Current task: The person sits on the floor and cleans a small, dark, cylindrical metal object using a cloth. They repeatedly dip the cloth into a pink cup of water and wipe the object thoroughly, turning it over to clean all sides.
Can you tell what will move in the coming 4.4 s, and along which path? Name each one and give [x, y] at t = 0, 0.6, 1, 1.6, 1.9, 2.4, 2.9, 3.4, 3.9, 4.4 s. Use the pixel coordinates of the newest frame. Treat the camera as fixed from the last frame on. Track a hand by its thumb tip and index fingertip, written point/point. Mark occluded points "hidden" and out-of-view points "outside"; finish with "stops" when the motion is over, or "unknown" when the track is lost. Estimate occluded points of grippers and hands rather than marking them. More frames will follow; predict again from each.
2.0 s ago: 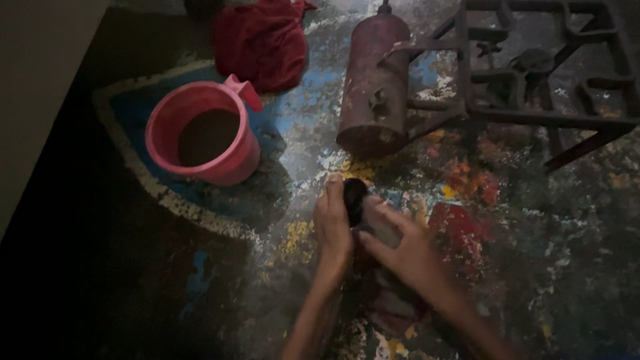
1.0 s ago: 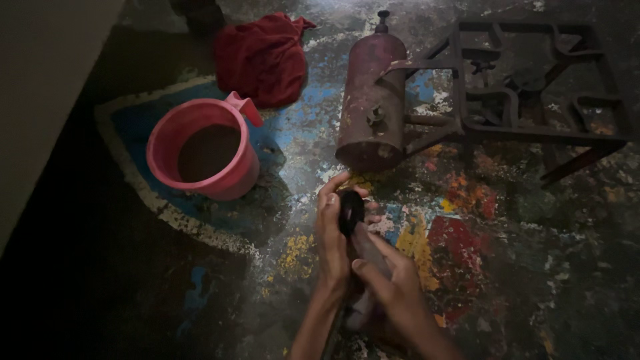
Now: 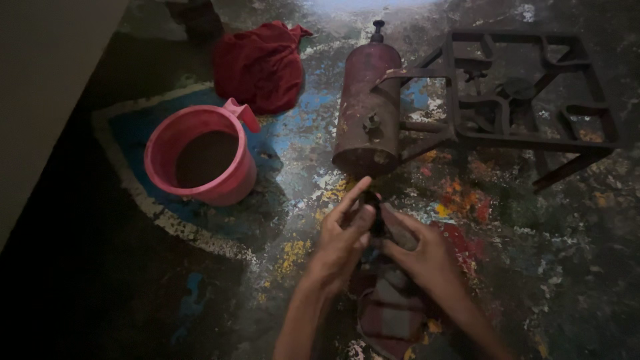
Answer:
small round black metal part: [371, 213] [373, 213] [367, 217] [372, 220] [368, 215] [390, 217] [370, 220] [363, 218] [365, 214] [350, 239]
left hand: [372, 211]/[369, 185] [363, 201]/[371, 185] [393, 236]/[381, 183] [368, 208]/[367, 204] [378, 234]/[363, 190] [386, 248]/[389, 183] [393, 229]/[382, 198] [394, 235]/[364, 188] [339, 196]/[360, 176] [318, 193]/[363, 209]
right hand: [382, 248]/[387, 210] [384, 235]/[381, 210] [385, 240]/[381, 239] [386, 233]/[378, 224] [383, 239]/[375, 219] [388, 236]/[384, 232] [391, 246]/[393, 208] [391, 257]/[378, 237] [377, 250]/[386, 220] [376, 264]/[374, 247]

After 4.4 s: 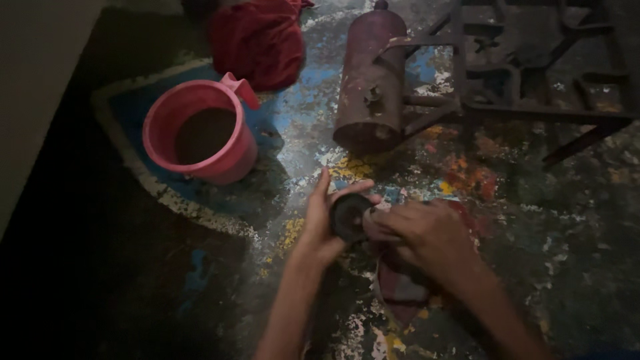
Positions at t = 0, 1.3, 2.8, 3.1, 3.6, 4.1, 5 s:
small round black metal part: [351, 216] hidden [329, 187] [350, 184] [381, 221] [346, 207] [345, 228]
maroon and grey checked cloth: [399, 273] [408, 262] [391, 244] [410, 238] [418, 235] [394, 277] [393, 283]
left hand: [319, 170]/[364, 186] [383, 250]/[378, 237] [361, 182]/[356, 163] [378, 179]/[374, 163] [381, 179]/[382, 170] [307, 172]/[360, 155] [311, 163]/[371, 177]
right hand: [376, 241]/[375, 224] [419, 205]/[414, 189] [403, 220]/[403, 211] [447, 195]/[437, 190] [455, 158]/[438, 146] [366, 218]/[356, 197] [363, 236]/[360, 218]

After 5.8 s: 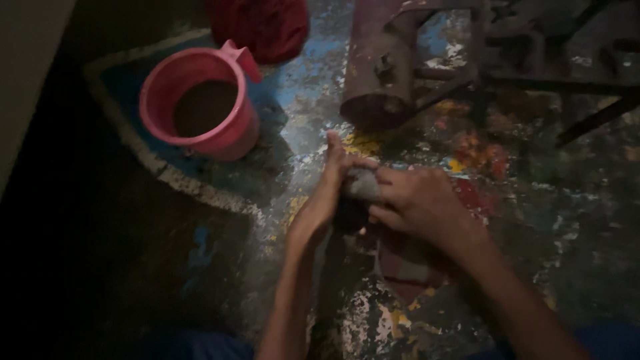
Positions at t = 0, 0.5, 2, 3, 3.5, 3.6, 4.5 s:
small round black metal part: [350, 208] [324, 187] [346, 187] [338, 186] [369, 178] [364, 178] [376, 175]
maroon and grey checked cloth: [401, 255] [367, 234] [387, 259] [350, 215] [399, 239] [400, 239] [404, 241]
left hand: [325, 137]/[374, 169] [273, 162]/[305, 154] [348, 165]/[372, 162] [318, 158]/[340, 154] [359, 161]/[354, 129] [349, 151]/[359, 132] [374, 175]/[380, 145]
right hand: [375, 211]/[365, 189] [352, 218]/[351, 213] [363, 217]/[363, 211] [358, 233]/[359, 227] [379, 188]/[373, 190] [368, 191]/[369, 188] [391, 182]/[385, 188]

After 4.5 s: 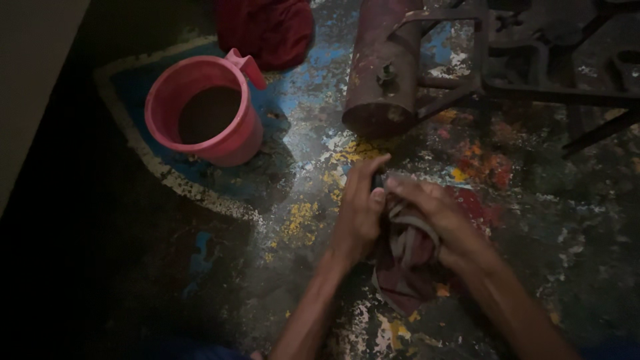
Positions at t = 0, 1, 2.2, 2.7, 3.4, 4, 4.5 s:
small round black metal part: [379, 183] [389, 170] [390, 185] [389, 188] [362, 192] [315, 175] [352, 190]
maroon and grey checked cloth: [407, 250] [411, 242] [415, 247] [418, 243] [402, 262] [384, 250] [393, 264]
left hand: [377, 183]/[383, 153] [390, 177]/[385, 155] [403, 198]/[401, 159] [399, 209]/[395, 153] [352, 162]/[356, 160] [293, 162]/[321, 144] [336, 166]/[358, 165]
right hand: [394, 191]/[388, 196] [409, 187]/[402, 185] [412, 195]/[404, 201] [413, 182]/[410, 181] [376, 206]/[385, 195] [384, 205]/[370, 202] [383, 212]/[360, 185]

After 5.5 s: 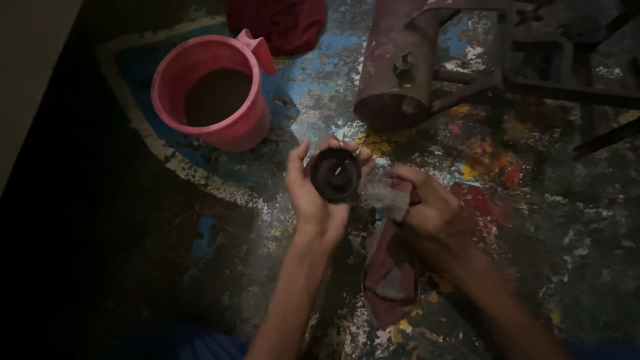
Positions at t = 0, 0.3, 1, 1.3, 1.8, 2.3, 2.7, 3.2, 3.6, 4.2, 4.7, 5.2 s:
small round black metal part: [335, 174] [348, 180] [360, 189] [346, 195] [328, 182] hidden hidden hidden [369, 219] [345, 184] [371, 176] [353, 169]
maroon and grey checked cloth: [391, 253] [389, 254] [391, 254] [387, 265] [376, 258] [398, 236] [392, 224] [405, 222] [411, 226] [388, 258] [393, 258] [387, 261]
left hand: [300, 143]/[333, 147] [319, 141]/[355, 152] [327, 143]/[383, 165] [283, 163]/[358, 172] [254, 164]/[325, 158] [402, 191]/[389, 154] [343, 134]/[345, 139] [359, 142]/[362, 155] [388, 177]/[393, 177] [295, 151]/[353, 148] [338, 147]/[372, 150] [335, 153]/[357, 137]
right hand: [392, 205]/[381, 191] [388, 207]/[384, 192] [392, 197]/[376, 179] [379, 208]/[377, 192] [369, 221]/[359, 209] [424, 179]/[411, 172] [400, 200]/[407, 161] [463, 144]/[424, 154] [422, 168]/[424, 149] [364, 214]/[364, 182] [387, 190]/[391, 164] [373, 208]/[375, 181]

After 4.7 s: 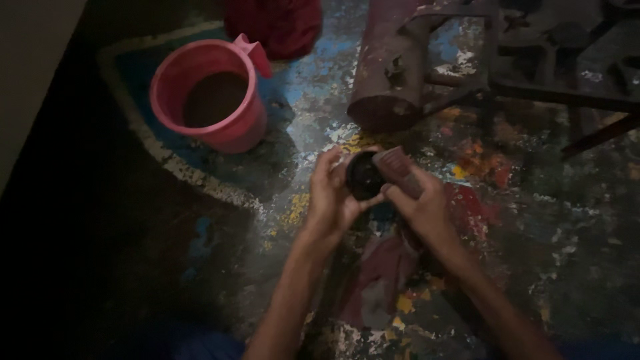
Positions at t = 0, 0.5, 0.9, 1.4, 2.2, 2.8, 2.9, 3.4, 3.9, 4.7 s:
small round black metal part: [365, 175] [347, 169] [355, 187] [337, 187] [353, 188] [345, 168] [359, 164] [350, 178] [363, 170] [336, 178]
maroon and grey checked cloth: [387, 255] [382, 259] [385, 255] [377, 265] [386, 252] [380, 250] [390, 243] [380, 260] [387, 255] [379, 265]
left hand: [333, 147]/[366, 150] [330, 153]/[351, 137] [335, 148]/[356, 159] [293, 170]/[333, 169] [334, 142]/[375, 169] [316, 155]/[348, 142] [333, 150]/[356, 134] [334, 154]/[354, 157] [360, 158]/[366, 137] [284, 150]/[339, 156]
right hand: [381, 188]/[385, 163] [367, 206]/[369, 180] [377, 204]/[379, 175] [359, 217]/[366, 186] [366, 206]/[381, 174] [362, 197]/[362, 195] [374, 185]/[371, 186] [365, 202]/[364, 193] [376, 187]/[370, 199] [352, 221]/[358, 189]

